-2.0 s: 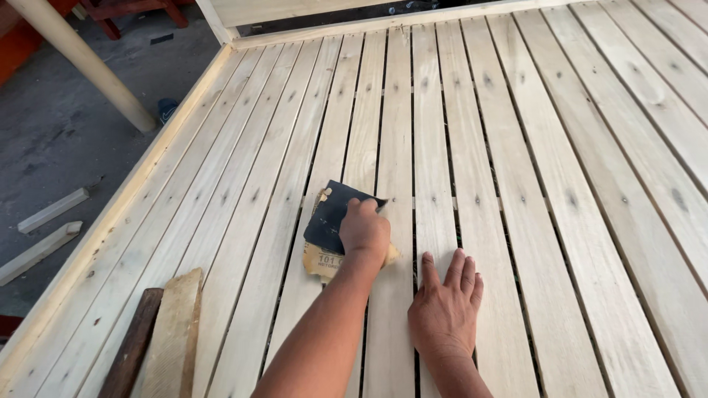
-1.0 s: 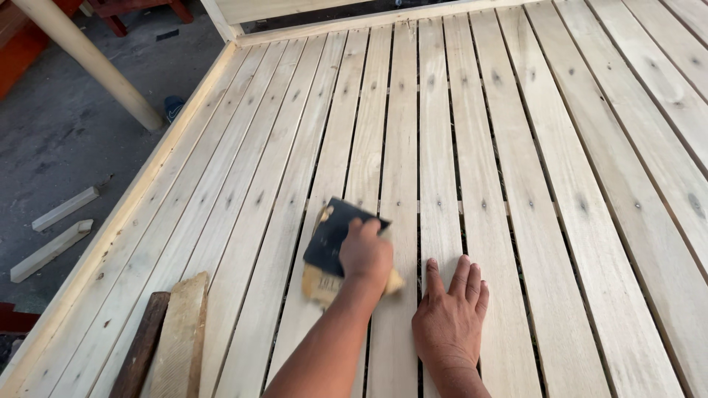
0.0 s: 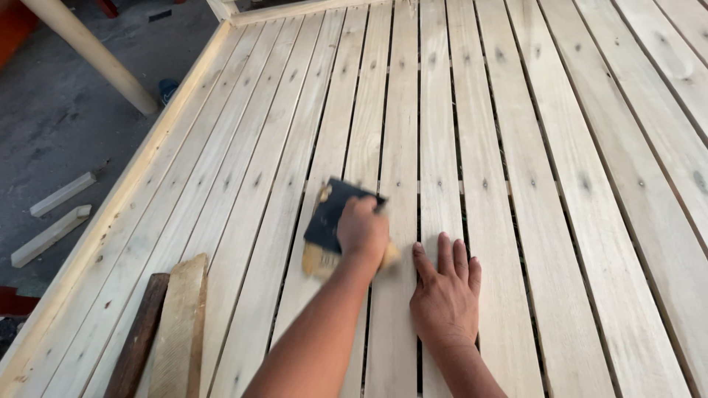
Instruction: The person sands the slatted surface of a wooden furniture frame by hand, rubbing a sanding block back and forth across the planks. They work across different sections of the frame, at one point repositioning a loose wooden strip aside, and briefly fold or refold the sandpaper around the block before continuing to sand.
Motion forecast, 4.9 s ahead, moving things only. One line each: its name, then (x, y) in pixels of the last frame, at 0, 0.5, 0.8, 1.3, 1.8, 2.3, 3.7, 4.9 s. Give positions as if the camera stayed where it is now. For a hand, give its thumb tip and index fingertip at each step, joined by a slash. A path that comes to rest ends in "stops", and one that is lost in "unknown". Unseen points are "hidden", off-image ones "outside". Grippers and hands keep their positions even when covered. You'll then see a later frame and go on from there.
folded black and tan sandpaper sheets: (345, 228) (344, 223) (331, 289) (335, 274) (338, 258) (343, 247) (344, 270) (383, 289)
left hand: (375, 214)/(376, 207) (374, 212)/(376, 204) (368, 272)/(371, 263) (371, 264)/(372, 253) (373, 250)/(375, 242) (377, 243)/(377, 235) (391, 295)/(387, 265) (420, 330)/(429, 294)
right hand: (423, 273)/(418, 242) (428, 278)/(418, 252) (430, 279)/(418, 258) (430, 278)/(417, 255) (431, 278)/(418, 254) (431, 278)/(419, 256) (501, 366)/(492, 329) (502, 367)/(506, 337)

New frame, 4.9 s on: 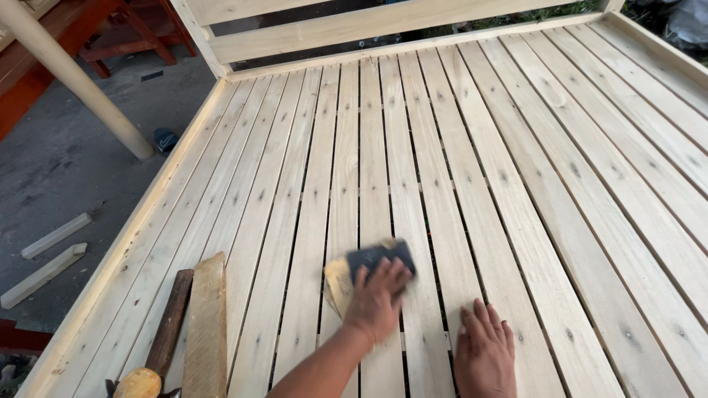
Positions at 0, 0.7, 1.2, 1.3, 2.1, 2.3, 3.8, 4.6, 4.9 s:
folded black and tan sandpaper sheets: (368, 276) (359, 262) (343, 269) (345, 269) (367, 284) (367, 284) (381, 262) (379, 269) (382, 278)
left hand: (401, 306)/(405, 276) (397, 273)/(395, 247) (377, 290)/(376, 261) (380, 293)/(380, 265) (364, 253)/(365, 260) (361, 254)/(361, 260) (377, 238)/(382, 242) (377, 246)/(389, 254) (372, 259)/(390, 264)
right hand: (465, 323)/(467, 303) (462, 325)/(466, 298) (451, 336)/(452, 303) (453, 335)/(455, 302) (458, 331)/(459, 302) (457, 331)/(458, 302) (409, 308)/(404, 272) (409, 314)/(410, 277) (409, 304)/(415, 274)

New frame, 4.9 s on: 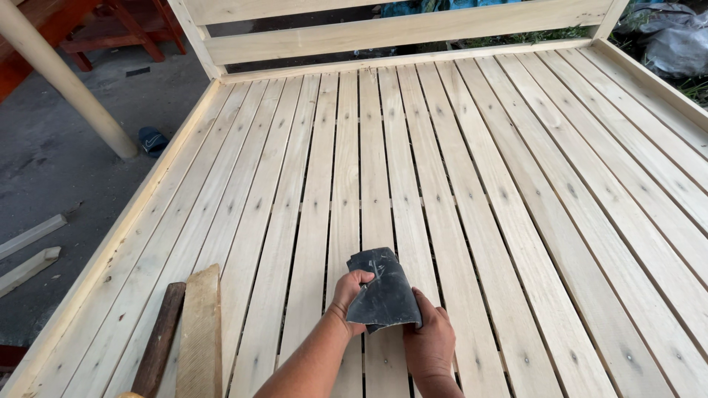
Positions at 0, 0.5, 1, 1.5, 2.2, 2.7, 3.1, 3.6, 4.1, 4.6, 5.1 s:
folded black and tan sandpaper sheets: (381, 292) (372, 296) (380, 273) (381, 258) (383, 255) (380, 296) (381, 310) (382, 291) (460, 302) (491, 369) (487, 296)
left hand: (370, 272)/(389, 277) (363, 276)/(383, 283) (381, 248)/(385, 255) (381, 230)/(383, 228) (375, 232)/(384, 228) (377, 276)/(383, 263) (379, 288)/(378, 277) (384, 277)/(381, 281) (442, 285)/(448, 274) (381, 322)/(366, 286) (389, 319)/(369, 284)
right hand: (409, 319)/(415, 289) (408, 335)/(403, 298) (401, 314)/(401, 290) (401, 297)/(399, 274) (400, 288)/(404, 278) (398, 337)/(402, 323) (399, 362)/(405, 341) (408, 352)/(410, 333) (506, 303)/(470, 296) (473, 387)/(466, 364) (456, 334)/(452, 289)

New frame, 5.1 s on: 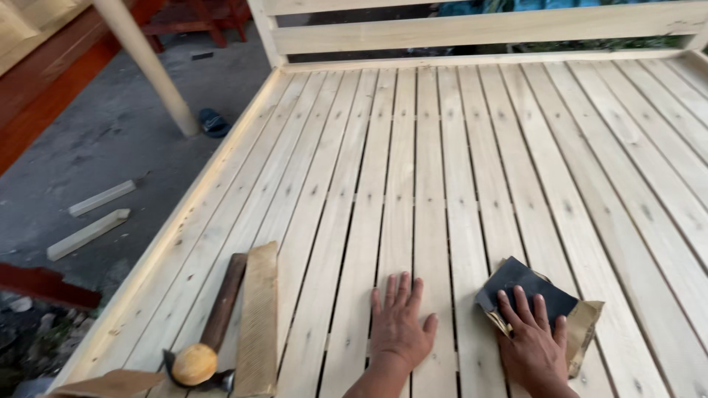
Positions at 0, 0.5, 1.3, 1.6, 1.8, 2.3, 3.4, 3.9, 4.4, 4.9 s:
folded black and tan sandpaper sheets: (535, 310) (497, 373) (524, 385) (553, 385) outside outside (553, 375) outside (496, 395) (519, 360)
left hand: (433, 318)/(415, 281) (383, 326)/(370, 293) (386, 320)/(369, 286) (387, 318)/(370, 284) (386, 317)/(369, 283) (383, 313)/(367, 280) (387, 317)/(371, 283) (389, 315)/(371, 281) stops
right hand: (498, 343)/(498, 298) (464, 387)/(454, 364) (482, 397)/(495, 362) outside/(558, 368) outside/(522, 394) outside/(518, 383) (502, 384)/(508, 350) outside/(470, 367) (450, 389)/(439, 350) (469, 382)/(462, 343)

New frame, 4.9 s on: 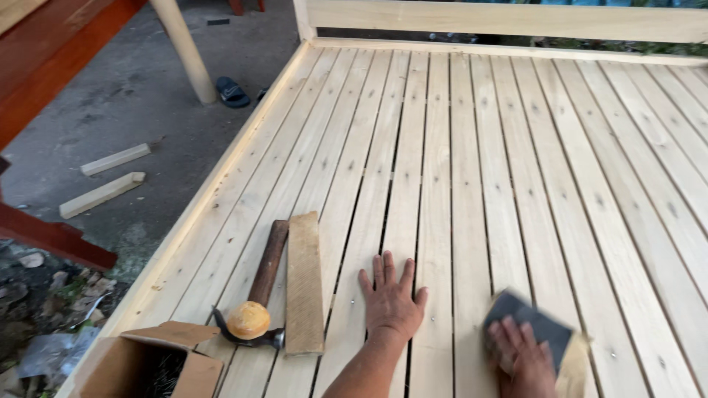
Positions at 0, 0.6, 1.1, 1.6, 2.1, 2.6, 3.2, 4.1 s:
folded black and tan sandpaper sheets: (537, 341) (510, 367) (540, 326) (493, 338) (449, 325) (452, 341) (460, 353) (526, 337)
left hand: (425, 290)/(407, 261) (423, 289)/(410, 261) (414, 293)/(397, 262) (383, 288)/(376, 259) (383, 288)/(378, 262) (388, 289)/(380, 264) (391, 289)/(378, 262) (432, 302)/(398, 272)
right hand: (486, 359)/(482, 322) (470, 372)/(463, 338) (489, 341)/(490, 309) (458, 370)/(450, 332) (417, 355)/(412, 319) (423, 358)/(410, 331) (427, 350)/(426, 331) (489, 348)/(491, 313)

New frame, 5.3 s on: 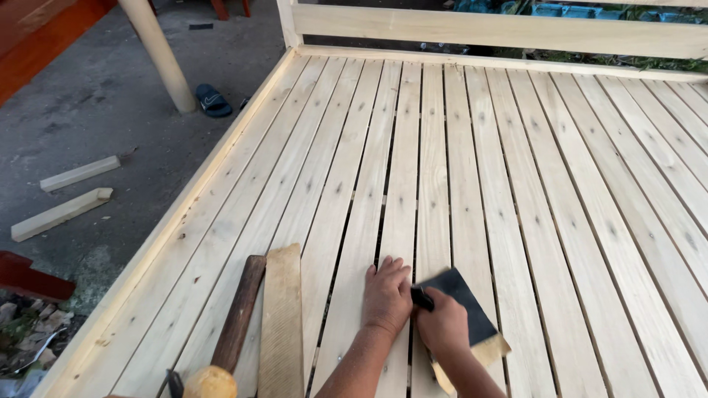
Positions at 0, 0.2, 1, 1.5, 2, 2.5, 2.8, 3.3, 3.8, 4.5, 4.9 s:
folded black and tan sandpaper sheets: (460, 323) (451, 282) (450, 276) (385, 270) (382, 239) (383, 209) (389, 174) (388, 182) (390, 171) (380, 245) (419, 335)
left hand: (405, 282)/(408, 272) (398, 272)/(400, 262) (440, 254)/(442, 245) (415, 262)/(411, 250) (410, 229)/(407, 219) (410, 191)/(410, 186) (412, 163)/(413, 166) (413, 169)/(411, 170) (414, 158)/(412, 161) (408, 230)/(407, 230) (428, 330)/(423, 316)
right hand: (419, 304)/(421, 293) (413, 271)/(414, 263) (479, 257)/(464, 247) (478, 264)/(475, 253) (446, 236)/(444, 231) (444, 230)/(444, 214) (445, 228)/(443, 215) (445, 227)/(444, 215) (447, 228)/(443, 217) (463, 306)/(458, 275) (461, 376)/(466, 346)

